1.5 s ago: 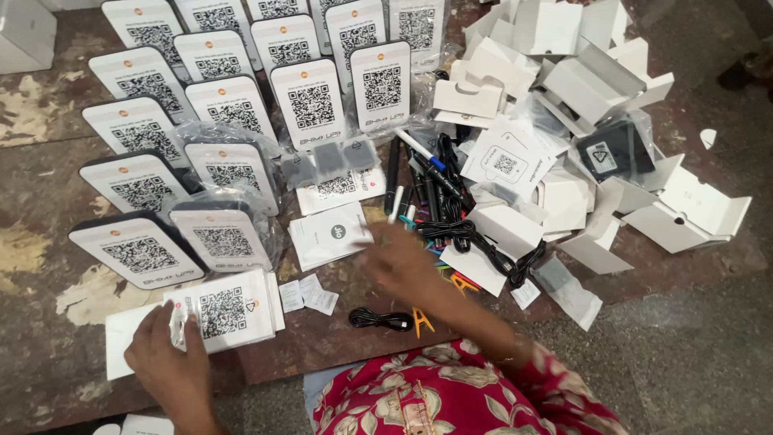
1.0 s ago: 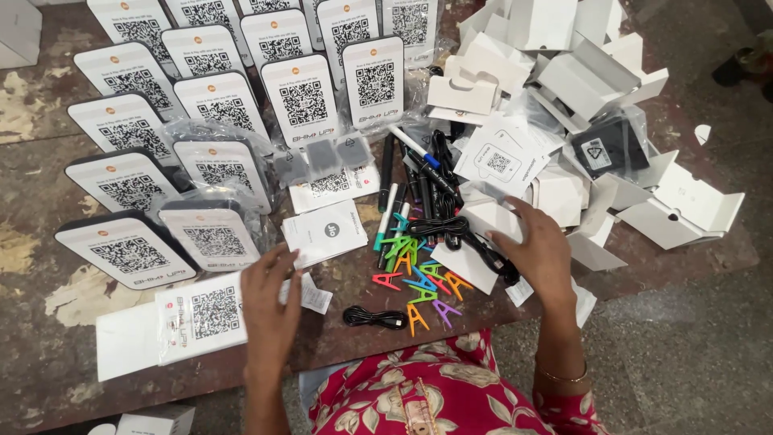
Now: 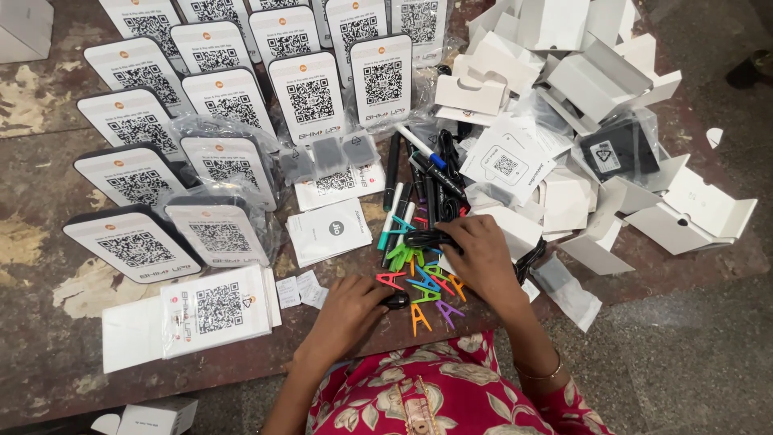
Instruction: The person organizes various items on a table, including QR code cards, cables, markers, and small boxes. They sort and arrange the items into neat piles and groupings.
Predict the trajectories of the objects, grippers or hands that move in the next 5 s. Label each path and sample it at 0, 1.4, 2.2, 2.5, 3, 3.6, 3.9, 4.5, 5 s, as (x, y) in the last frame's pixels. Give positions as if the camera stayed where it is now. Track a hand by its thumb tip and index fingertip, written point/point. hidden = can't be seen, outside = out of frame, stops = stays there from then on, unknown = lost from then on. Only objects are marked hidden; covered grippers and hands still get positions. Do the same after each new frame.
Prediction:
bunch of white QR leaflets: (507, 162) (503, 160) (442, 197) (389, 210) (378, 207) (384, 203) (383, 211) (383, 215) (366, 216)
coiled black cable: (431, 239) (415, 267) stops
left hand: (384, 312)/(388, 292) (394, 280)/(389, 246) (419, 239)/(412, 206) (379, 223)/(389, 223) (372, 224)/(378, 216) (351, 227)/(369, 214) (365, 227)/(368, 211) (372, 230)/(367, 206) (356, 222)/(356, 209)
right hand: (442, 245)/(438, 223) (515, 173)/(538, 140) (468, 204)/(469, 189) (496, 169)/(504, 154) (513, 168)/(517, 149) (385, 245)/(377, 230) (406, 210)/(408, 179) (398, 220)/(390, 195) (391, 217)/(389, 196)

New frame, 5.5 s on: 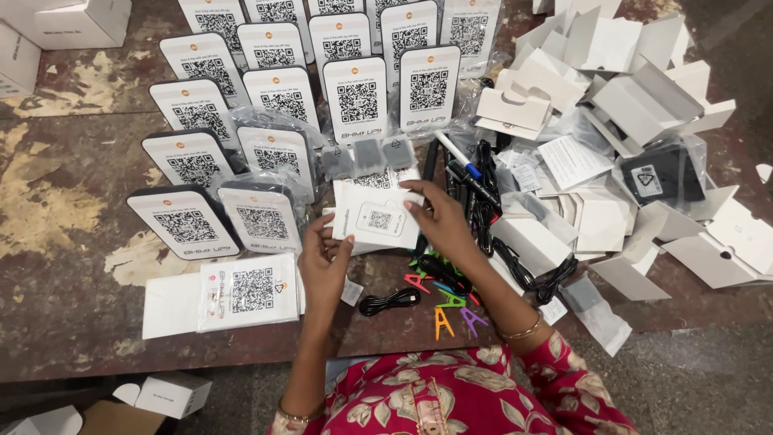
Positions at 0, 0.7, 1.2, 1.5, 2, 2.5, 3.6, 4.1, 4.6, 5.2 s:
bunch of white QR leaflets: (378, 219) (358, 230) (364, 228) (366, 227) (368, 228) stops
battery in translucent bag: (525, 205) (525, 205) (525, 205) (525, 205) (525, 205) (525, 205) (533, 214) (521, 215) (544, 198) (544, 177)
left hand: (351, 238)/(333, 215) (345, 258)/(326, 238) (349, 263)/(328, 230) (343, 257)/(329, 230) (341, 259)/(330, 231) (343, 262)/(335, 234) (397, 274)/(393, 247) (400, 276)/(398, 248) (364, 250)/(333, 217) (388, 256)/(354, 214)
right hand: (406, 205)/(406, 185) (399, 230)/(396, 190) (399, 236)/(396, 194) (397, 239)/(394, 197) (395, 241)/(391, 197) (449, 231)/(449, 192) (535, 253)/(540, 226) (510, 227)/(524, 209) (561, 174)/(567, 182) (590, 152)/(572, 158)

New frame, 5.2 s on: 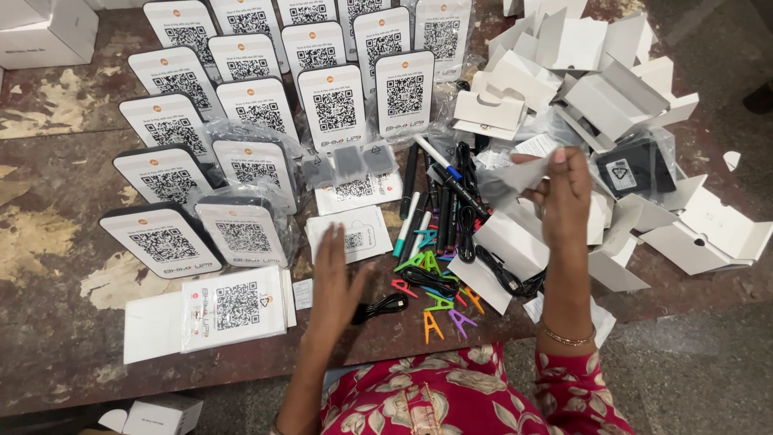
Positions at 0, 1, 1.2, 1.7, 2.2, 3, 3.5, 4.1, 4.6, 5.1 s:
battery in translucent bag: (522, 176) (383, 227) (381, 242) (348, 219) (354, 199) (337, 195) stops
battery in translucent bag: hidden hidden hidden (439, 134) (439, 134) (443, 137) (445, 139) (400, 157) (374, 174) (355, 197)
left hand: (375, 262)/(338, 222) (386, 248)/(353, 214) (393, 260)/(343, 211) (349, 223)/(351, 212) (354, 216)/(350, 203) (338, 212)/(325, 195) (344, 212)/(332, 195) (345, 213)/(324, 188) (368, 221)/(340, 183) (365, 218)/(356, 201)
right hand: (564, 151)/(547, 157) (416, 220)/(412, 201) (392, 238)/(379, 220) (362, 243)/(365, 197) (367, 216)/(365, 179) (420, 143)/(419, 129) (434, 148)/(454, 124) (408, 153)/(402, 135) (398, 160)/(381, 165) (377, 197)/(383, 169)

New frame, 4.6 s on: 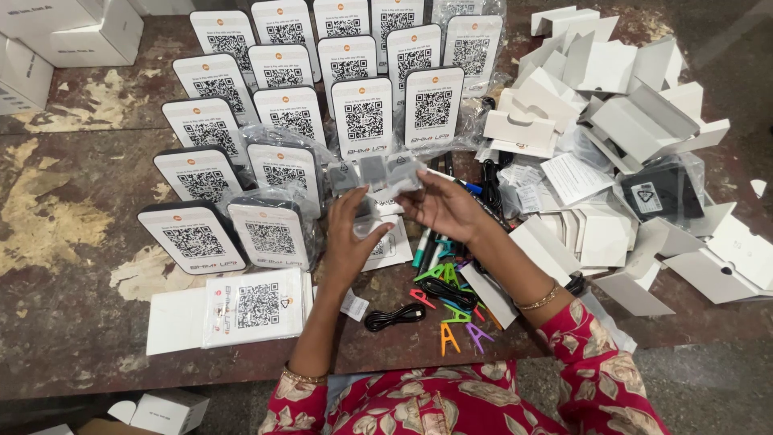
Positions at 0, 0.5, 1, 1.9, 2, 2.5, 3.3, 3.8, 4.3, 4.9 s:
battery in translucent bag: (400, 184) (380, 205) (400, 221) (390, 203) (384, 203) stops
white marker with blue cap: (459, 182) (459, 182) (459, 182) (459, 182) (459, 182) (459, 182) (455, 180) (453, 179) (455, 182) (468, 153)
black marker with green end: hidden hidden hidden hidden hidden hidden hidden hidden (482, 179) (491, 164)
left hand: (389, 229)/(364, 191) (386, 226)/(378, 209) (398, 241)/(388, 211) (370, 224)/(342, 194) (370, 225)/(344, 194) (364, 221)/(354, 200) (356, 230)/(361, 203) (361, 230)/(367, 208) (361, 229)/(368, 210) (367, 231)/(373, 213)
right hand: (422, 171)/(404, 175) (401, 206)/(408, 179) (401, 210)/(399, 204) (396, 206)/(402, 183) (394, 207)/(397, 183) (393, 218)/(398, 199) (427, 193)/(428, 173) (474, 186)/(475, 176) (485, 171)/(479, 153) (478, 173)/(476, 151)

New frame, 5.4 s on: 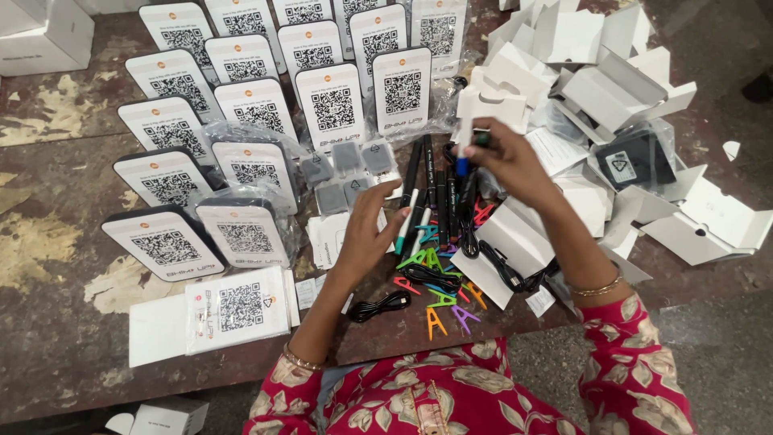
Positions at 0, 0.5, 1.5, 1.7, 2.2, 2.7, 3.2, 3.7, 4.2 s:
white marker with blue cap: (464, 146) (416, 174) (407, 190) (390, 184) (364, 185) (363, 186) (362, 186) (363, 187) (380, 199)
black marker with green end: (482, 140) (434, 179) (421, 182) (401, 183) (373, 176) (371, 177) (370, 177) (372, 179) (388, 192)
black marker with dark green cap: hidden hidden hidden hidden (429, 160) (433, 161) (425, 181) (429, 183) (410, 175)
left hand: (406, 211)/(398, 184) (416, 188)/(414, 166) (412, 198)/(423, 186) (398, 187)/(406, 178) (372, 178)/(380, 174) (368, 178)/(376, 170) (368, 178)/(376, 172) (371, 179)/(379, 175) (386, 191)/(392, 182)
right hand: (467, 151)/(463, 130) (423, 195)/(419, 173) (412, 169)/(405, 142) (417, 159)/(410, 131) (425, 198)/(405, 193) (426, 193)/(410, 187) (426, 227)/(397, 221) (438, 221)/(418, 222) (441, 201)/(417, 195)

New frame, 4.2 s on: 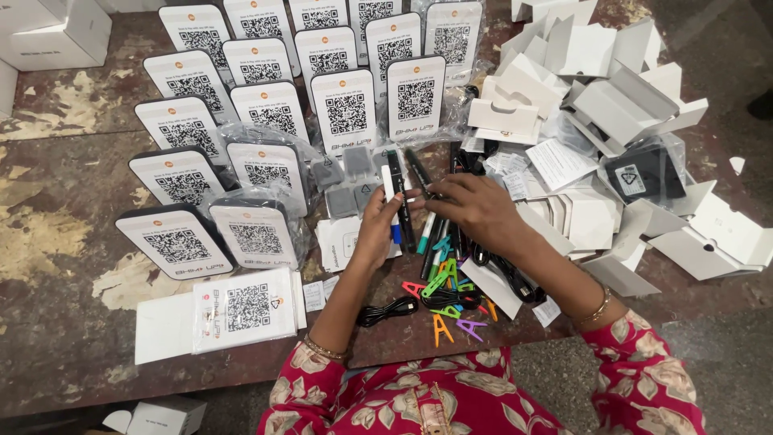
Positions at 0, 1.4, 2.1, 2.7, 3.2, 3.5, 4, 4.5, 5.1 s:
white marker with blue cap: (391, 204) (383, 204) (385, 205) (423, 178) (417, 166) (415, 169) (412, 173) stops
black marker with green end: (400, 197) (393, 202) (393, 202) (429, 173) (425, 168) stops
black marker with dark green cap: (424, 181) (402, 199) (404, 201) (439, 172) (430, 168) stops
left hand: (397, 196)/(404, 187) (393, 194)/(397, 184) (397, 199)/(398, 184) (438, 175)/(438, 162) (420, 175)/(408, 138) (413, 200)/(424, 168) (422, 205)/(423, 192) (435, 242)/(430, 211) (433, 243)/(422, 215)
right hand: (453, 207)/(429, 201) (456, 213)/(425, 210) (462, 211)/(431, 200) (445, 190)/(442, 158) (436, 186)/(429, 155) (433, 187)/(431, 149) (430, 177)/(428, 150) (451, 195)/(426, 166) (460, 188)/(436, 157)

